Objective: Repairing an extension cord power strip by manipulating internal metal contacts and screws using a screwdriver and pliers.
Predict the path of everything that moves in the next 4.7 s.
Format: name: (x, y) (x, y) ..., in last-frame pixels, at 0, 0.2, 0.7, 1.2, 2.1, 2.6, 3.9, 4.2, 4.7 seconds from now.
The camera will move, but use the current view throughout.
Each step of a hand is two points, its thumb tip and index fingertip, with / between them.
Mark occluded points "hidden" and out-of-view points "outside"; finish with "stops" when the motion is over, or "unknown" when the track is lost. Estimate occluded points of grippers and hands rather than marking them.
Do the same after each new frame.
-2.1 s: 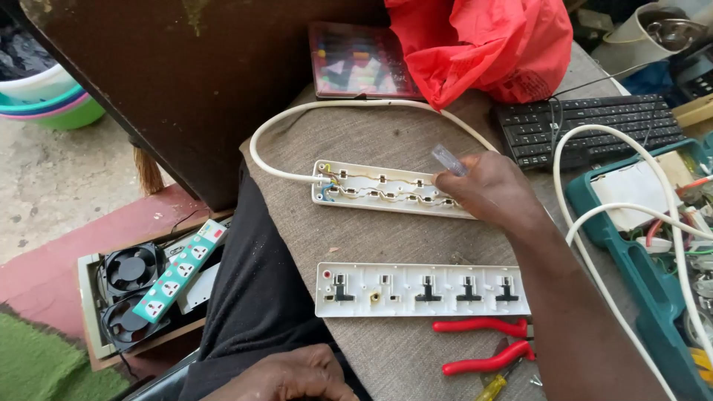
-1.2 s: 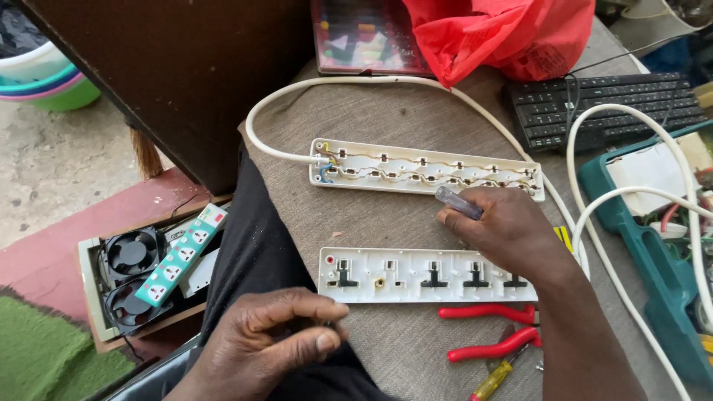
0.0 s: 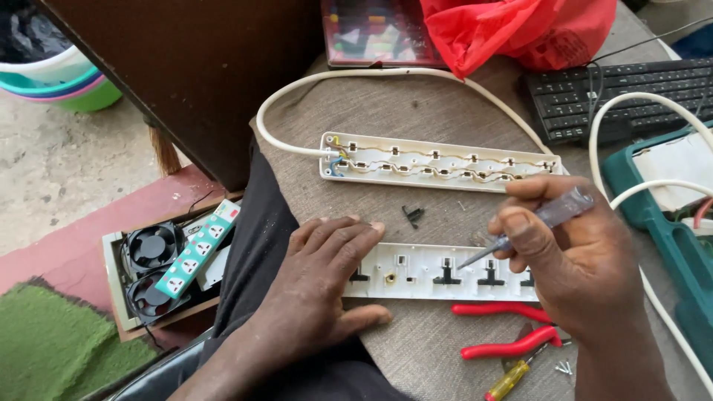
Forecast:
white power strip cover with black shutters: (457, 273) (448, 271) (435, 275) (451, 274) (374, 256) (418, 250) (452, 239) (448, 241) (460, 239)
bluish translucent screwdriver: (533, 224) (494, 247) (449, 256) (487, 251) (626, 296) hidden (594, 281) (648, 326) (622, 340)
clear tester screwdriver: hidden hidden hidden hidden hidden hidden (680, 240) outside (646, 249)
left hand: (391, 320)/(381, 229) (392, 308)/(382, 232) (390, 308)/(383, 241) (389, 303)/(384, 239) (280, 282)/(278, 192) (329, 285)/(317, 203) (392, 278)/(378, 208) (390, 278)/(376, 210) (385, 288)/(372, 211)
right hand: (514, 214)/(516, 195) (475, 244)/(503, 214) (433, 257)/(449, 241) (486, 239)/(494, 218) (611, 288)/(584, 279) (538, 285)/(541, 271) (660, 255)/(660, 233) outside (646, 271)/(647, 241)

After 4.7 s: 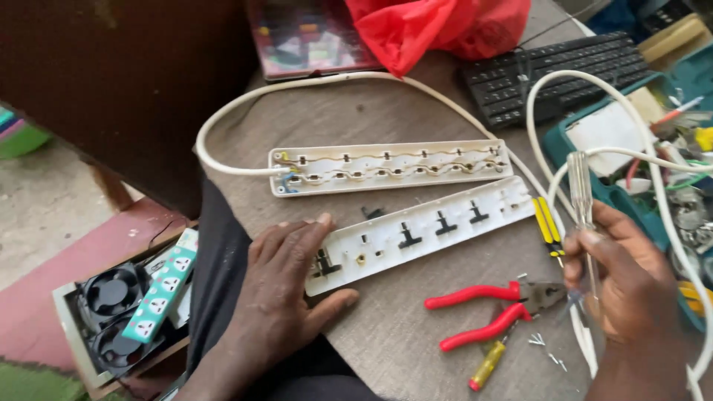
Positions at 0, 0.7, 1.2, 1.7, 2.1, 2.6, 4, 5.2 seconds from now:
white power strip cover with black shutters: (421, 234) (418, 237) (415, 231) (407, 227) (395, 224) (393, 221) (392, 224) (396, 227)
bluish translucent screwdriver: (579, 303) (524, 265) (511, 272) (426, 242) (391, 251) (379, 244) (400, 246) (406, 247)
clear tester screwdriver: (584, 217) (479, 263) (464, 269) hidden hidden hidden hidden hidden
left hand: (354, 296)/(328, 222) (346, 292)/(326, 222) (347, 288)/(325, 221) (349, 288)/(326, 220) (349, 287)/(325, 220) (349, 286)/(324, 218) (344, 282)/(333, 213) (365, 282)/(343, 220)
right hand: (589, 235)/(587, 208) (514, 273)/(478, 260) (531, 232)/(524, 207) (431, 248)/(442, 217) (412, 242)/(410, 221) (396, 237)/(392, 232) (411, 251)/(393, 234) (403, 264)/(394, 240)

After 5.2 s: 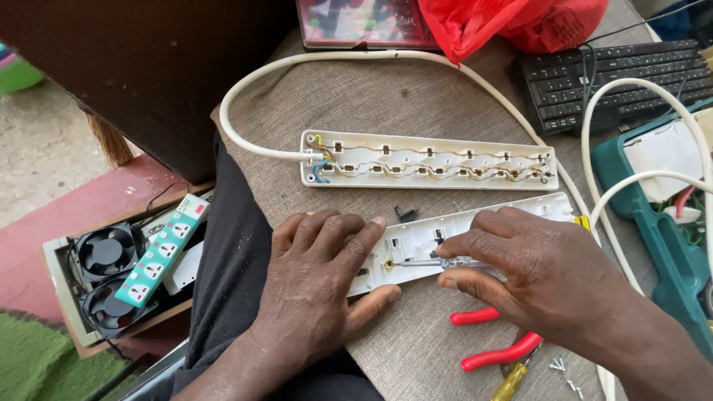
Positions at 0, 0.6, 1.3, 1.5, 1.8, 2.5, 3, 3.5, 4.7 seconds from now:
white power strip cover with black shutters: (441, 238) (436, 238) (457, 238) (458, 241) (451, 236) (456, 242) (458, 247) (439, 235) (448, 237)
bluish translucent screwdriver: (450, 263) (430, 261) (440, 276) (430, 276) (421, 268) (408, 277) (470, 289) (404, 267) (407, 268)
right hand: (445, 282)/(436, 252) (433, 277)/(431, 255) (447, 268)/(439, 291) (440, 284)/(435, 289) (437, 271)/(450, 274) (424, 282)/(462, 301) (465, 298)/(456, 284) (407, 275)/(436, 273) (419, 274)/(440, 273)

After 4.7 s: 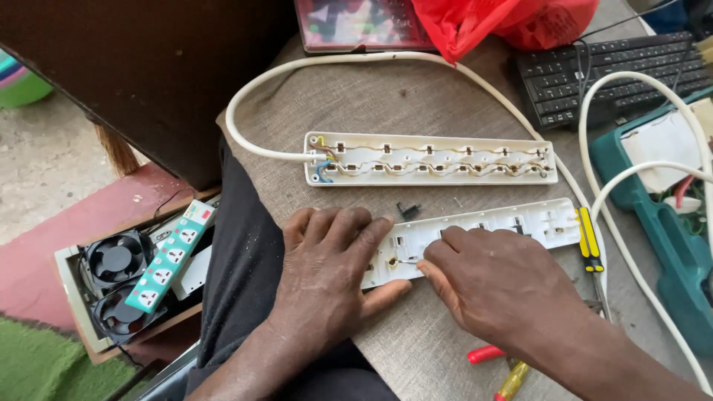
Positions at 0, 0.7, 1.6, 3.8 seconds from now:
white power strip cover with black shutters: (451, 231) (437, 230) (455, 245) (554, 205)
bluish translucent screwdriver: (412, 263) (402, 262) (481, 279) hidden
red fabric bag: (504, 23) (504, 23) (504, 23) outside
left hand: (409, 286)/(390, 218) (412, 278)/(391, 222) (408, 286)/(390, 221) (383, 117)/(364, 48)
right hand: (424, 268)/(444, 267) (400, 271)/(436, 252) (490, 291)/(479, 269) (534, 0)/outside

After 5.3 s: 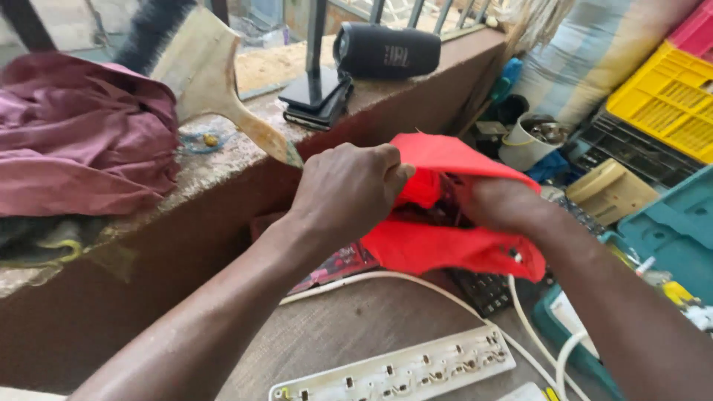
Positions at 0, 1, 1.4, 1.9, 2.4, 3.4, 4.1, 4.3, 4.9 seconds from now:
white power strip cover with black shutters: (524, 394) (524, 394) (524, 394) (524, 394) (524, 394) (524, 394) (524, 394) outside outside
orange-handled cutting pliers: hidden hidden hidden hidden hidden (506, 387) outside outside outside
red fabric bag: (457, 209) (448, 220) (441, 222) (438, 222) (439, 239) (416, 331) stops
left hand: (404, 171)/(381, 181) (412, 158)/(391, 166) (417, 171)/(403, 179) (400, 180)/(388, 195) (369, 183)/(381, 185) outside outside outside outside
right hand: (449, 185)/(450, 177) (447, 236)/(431, 231) (419, 185)/(430, 197) (405, 177)/(411, 184) (420, 213)/(416, 195) outside outside outside outside

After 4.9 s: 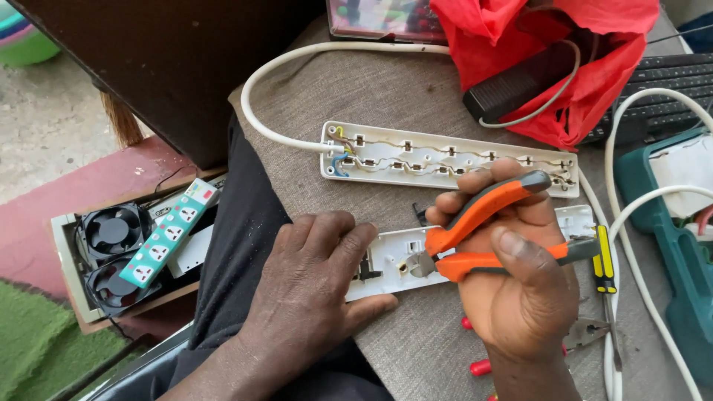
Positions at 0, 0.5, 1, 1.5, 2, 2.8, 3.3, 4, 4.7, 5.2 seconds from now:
orange-handled cutting pliers: (485, 239) (477, 251) (475, 256) (469, 246) (464, 259) (489, 256) (484, 253) (477, 264) (499, 255) (509, 263)
right hand: (508, 241)/(499, 169) (495, 262)/(501, 202) (492, 263)/(497, 205) (497, 245)/(477, 176) (494, 232)/(487, 223) (504, 262)/(517, 178) (487, 264)/(510, 189) (464, 271)/(472, 226) (525, 222)/(528, 200) (531, 252)/(544, 202)

